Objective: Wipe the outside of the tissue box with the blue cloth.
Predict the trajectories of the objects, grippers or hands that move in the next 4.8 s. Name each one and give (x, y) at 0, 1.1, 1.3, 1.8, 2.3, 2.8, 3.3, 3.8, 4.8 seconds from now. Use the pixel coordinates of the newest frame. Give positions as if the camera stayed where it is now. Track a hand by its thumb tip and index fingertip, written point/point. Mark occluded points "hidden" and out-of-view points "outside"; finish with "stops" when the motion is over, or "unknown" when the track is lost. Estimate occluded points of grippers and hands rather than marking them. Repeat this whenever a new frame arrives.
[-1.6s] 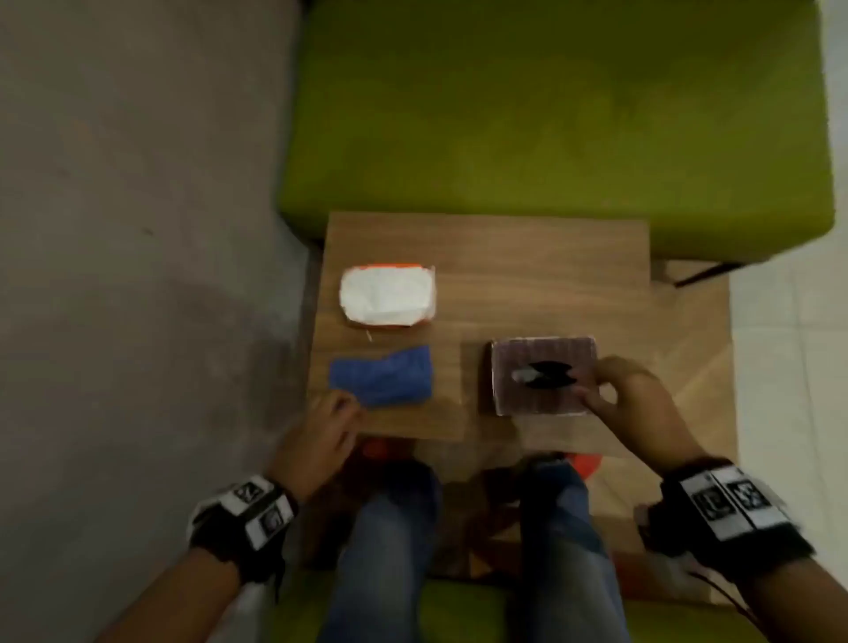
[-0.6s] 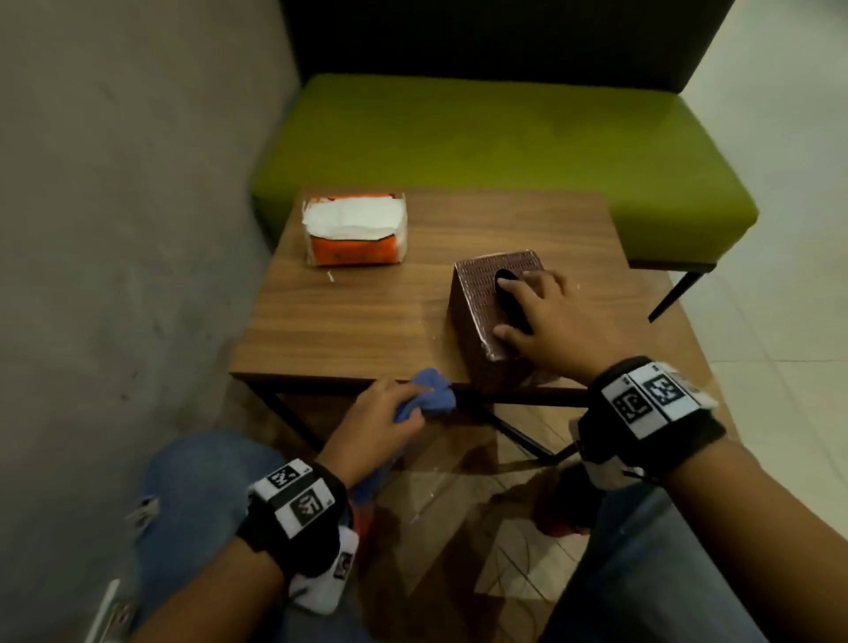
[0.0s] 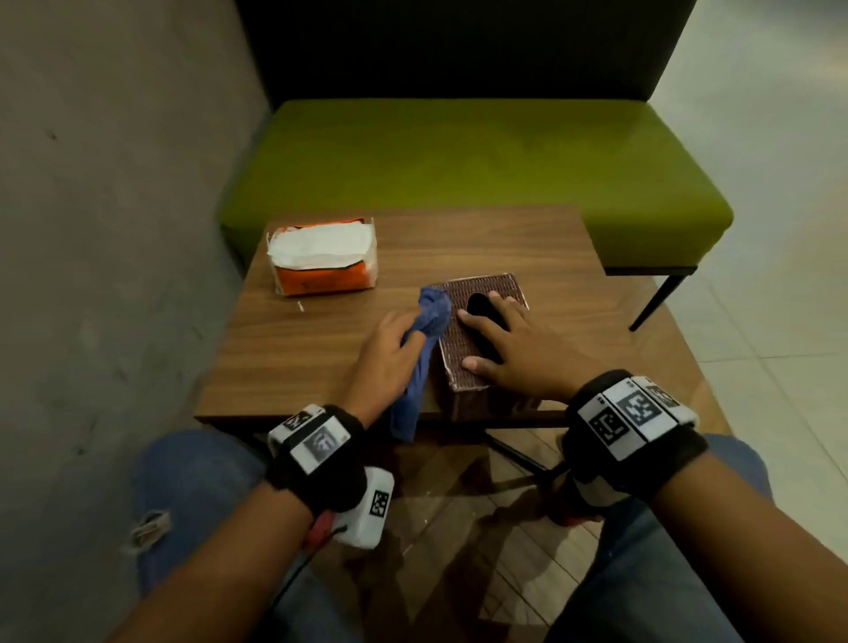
blue cloth: (424, 338) (433, 404) (413, 364) (370, 398) (429, 376) (397, 344) (457, 413) (422, 364) (416, 360)
brown woven tissue box: (484, 338) (481, 338) (480, 342) (466, 350) (469, 343) (464, 344) (460, 335) (465, 343) (477, 369)
left hand: (415, 328)/(429, 321) (422, 389)/(445, 383) (399, 341)/(420, 356) (370, 363)/(377, 368) (423, 389)/(429, 353) (392, 362)/(403, 331) (438, 428)/(461, 384) (418, 385)/(422, 348) (411, 383)/(414, 344)
right hand: (463, 356)/(460, 304) (475, 354)/(458, 305) (474, 352)/(458, 303) (442, 335)/(481, 301) (456, 346)/(448, 307) (459, 344)/(447, 308) (462, 342)/(448, 305) (458, 341)/(448, 302) (462, 356)/(447, 311)

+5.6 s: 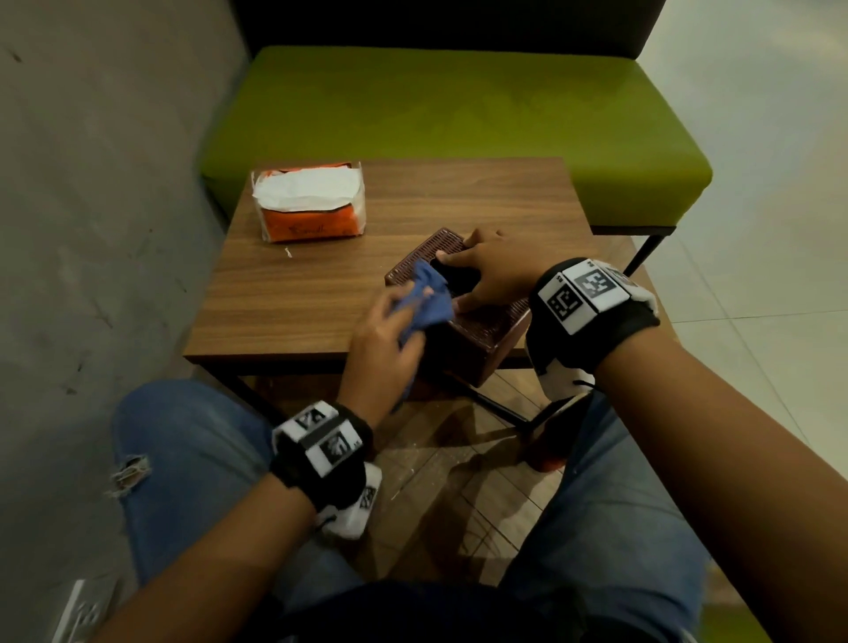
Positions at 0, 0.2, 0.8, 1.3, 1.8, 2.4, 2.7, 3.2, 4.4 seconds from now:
blue cloth: (427, 305) (456, 350) (396, 329) (403, 311) (458, 344) (430, 315) (446, 324) (342, 300) (436, 311)
brown woven tissue box: (461, 298) (453, 292) (463, 293) (453, 291) (443, 279) (448, 281) (441, 274) (451, 291) (435, 275)
left hand: (420, 331)/(427, 288) (442, 373)/(456, 329) (387, 346)/(395, 302) (400, 336)/(400, 295) (443, 367)/(461, 321) (411, 339)/(428, 292) (434, 345)/(451, 302) (349, 302)/(357, 272) (422, 331)/(448, 294)
right hand: (449, 304)/(437, 249) (459, 300)/(436, 249) (430, 283)/(478, 250) (445, 295)/(441, 245) (453, 286)/(444, 241) (448, 281)/(442, 239) (444, 277)/(442, 236) (468, 281)/(441, 243) (419, 334)/(508, 287)

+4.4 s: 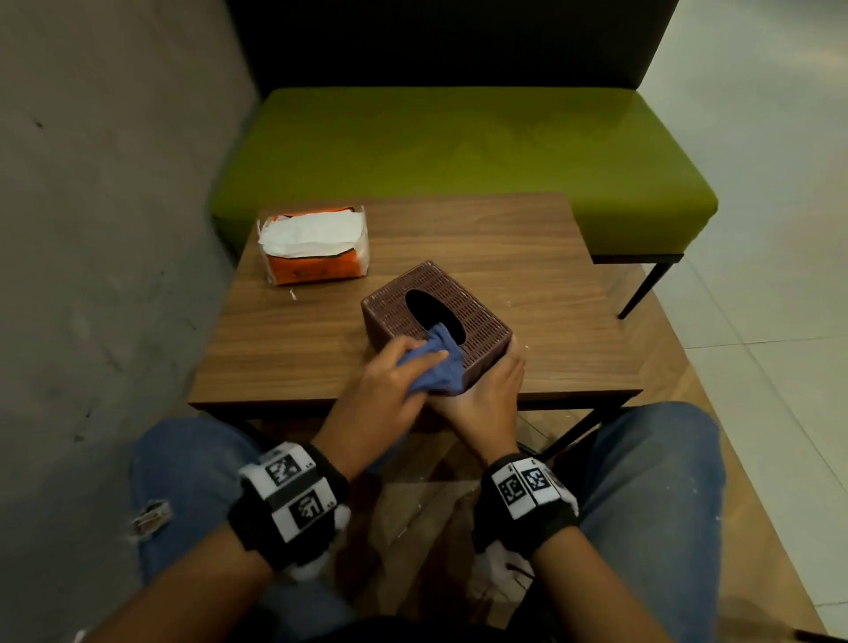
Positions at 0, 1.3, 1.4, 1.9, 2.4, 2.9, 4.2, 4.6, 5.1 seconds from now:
blue cloth: (436, 363) (403, 277) (412, 292) (436, 343) (392, 294) (441, 338) (402, 335) (396, 300) (403, 346)
brown woven tissue box: (436, 322) (450, 323) (448, 322) (426, 312) (430, 318) (427, 312) (436, 319) (432, 313) (415, 314)
left hand: (422, 384)/(448, 346) (425, 289)/(413, 245) (443, 305)/(413, 258) (455, 370)/(442, 319) (401, 295)/(395, 283) (460, 333)/(449, 305) (411, 334)/(397, 315) (408, 292)/(398, 278) (410, 354)/(409, 323)
right hand: (420, 383)/(510, 333) (423, 382)/(497, 314) (422, 383)/(498, 314) (421, 378)/(495, 312) (421, 381)/(495, 314) (428, 374)/(494, 310) (458, 278)/(469, 275) (446, 268)/(467, 265) (436, 266)/(452, 268)

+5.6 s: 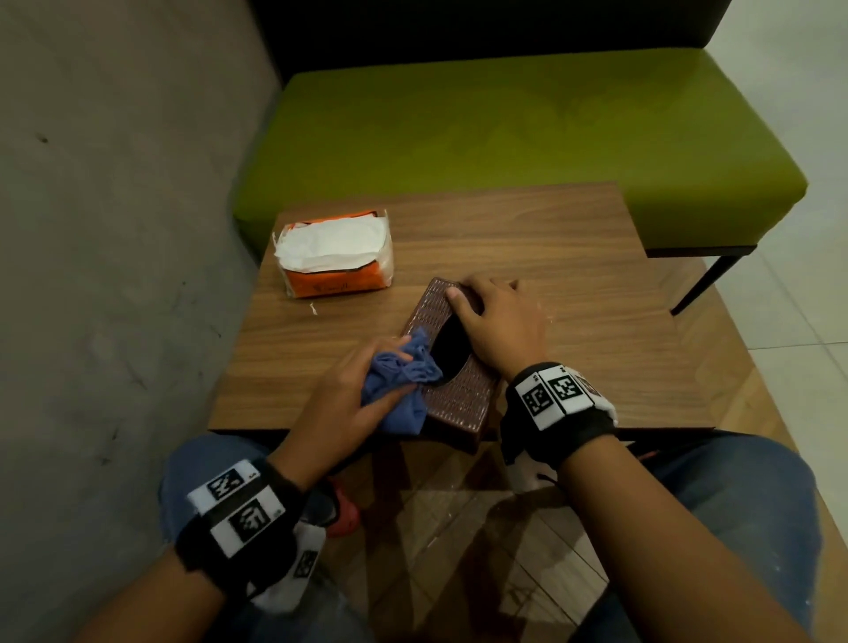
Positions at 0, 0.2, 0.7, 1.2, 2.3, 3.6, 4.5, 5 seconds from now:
blue cloth: (400, 378) (422, 318) (428, 317) (430, 400) (415, 334) (462, 334) (466, 338) (418, 354)
left hand: (415, 383)/(414, 356) (440, 320)/(426, 305) (442, 317)/(427, 306) (442, 413)/(442, 368) (428, 343)/(417, 311) (479, 353)/(462, 328) (484, 356)/(461, 342) (431, 375)/(428, 359)
right hand: (454, 287)/(461, 284) (456, 289)/(456, 287) (458, 288)/(455, 293) (455, 288)/(455, 295) (433, 418)/(498, 305) (452, 409)/(542, 296) (464, 419)/(494, 310) (488, 399)/(490, 294)

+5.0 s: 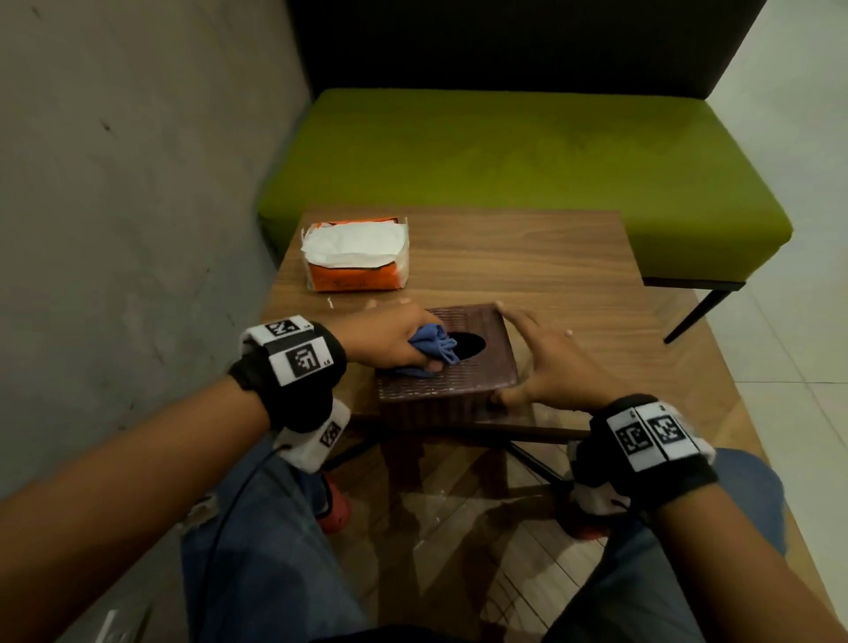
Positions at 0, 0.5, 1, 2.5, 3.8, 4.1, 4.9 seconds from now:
blue cloth: (431, 346) (462, 336) (470, 331) (441, 331) (460, 392) (377, 308) (418, 385)
brown woven tissue box: (448, 361) (463, 343) (467, 352) (453, 358) (443, 342) (449, 341) (494, 307)
left hand: (441, 365)/(439, 352) (477, 345)/(455, 348) (478, 336)/(457, 331) (435, 327)/(459, 331) (443, 400)/(464, 370) (387, 320)/(379, 308) (452, 307)/(422, 288)
right hand: (490, 393)/(498, 299) (409, 406)/(509, 318) (430, 414)/(491, 310) (467, 419)/(508, 317) (468, 401)/(498, 308) (457, 402)/(505, 309) (467, 364)/(577, 301)

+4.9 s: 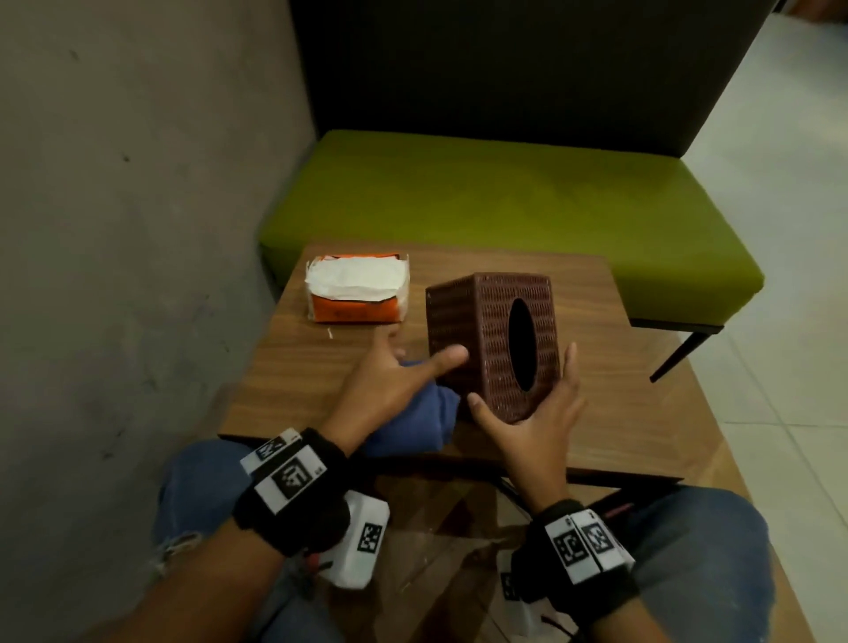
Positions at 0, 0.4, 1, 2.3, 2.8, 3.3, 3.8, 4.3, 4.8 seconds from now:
blue cloth: (420, 419) (395, 418) (368, 320) (390, 290) (374, 294) (414, 344) (452, 350) (464, 355) (424, 353)
brown woven tissue box: (494, 345) (464, 341) (445, 374) (447, 375) (444, 372) (457, 385) (464, 393) (460, 379) (454, 394)
left hand: (457, 344)/(426, 324) (447, 397)/(414, 299) (372, 266)/(356, 263) (419, 290)/(397, 297) (395, 292)/(380, 302) (419, 377)/(418, 295) (472, 363)/(457, 326) (475, 366)/(460, 350) (436, 368)/(433, 345)
right hand: (468, 399)/(573, 342) (450, 433)/(555, 331) (447, 444)/(499, 347) (441, 430)/(501, 342) (449, 433)/(504, 347) (445, 435)/(500, 353) (437, 437)/(498, 360) (444, 431)/(506, 349) (444, 455)/(499, 357)

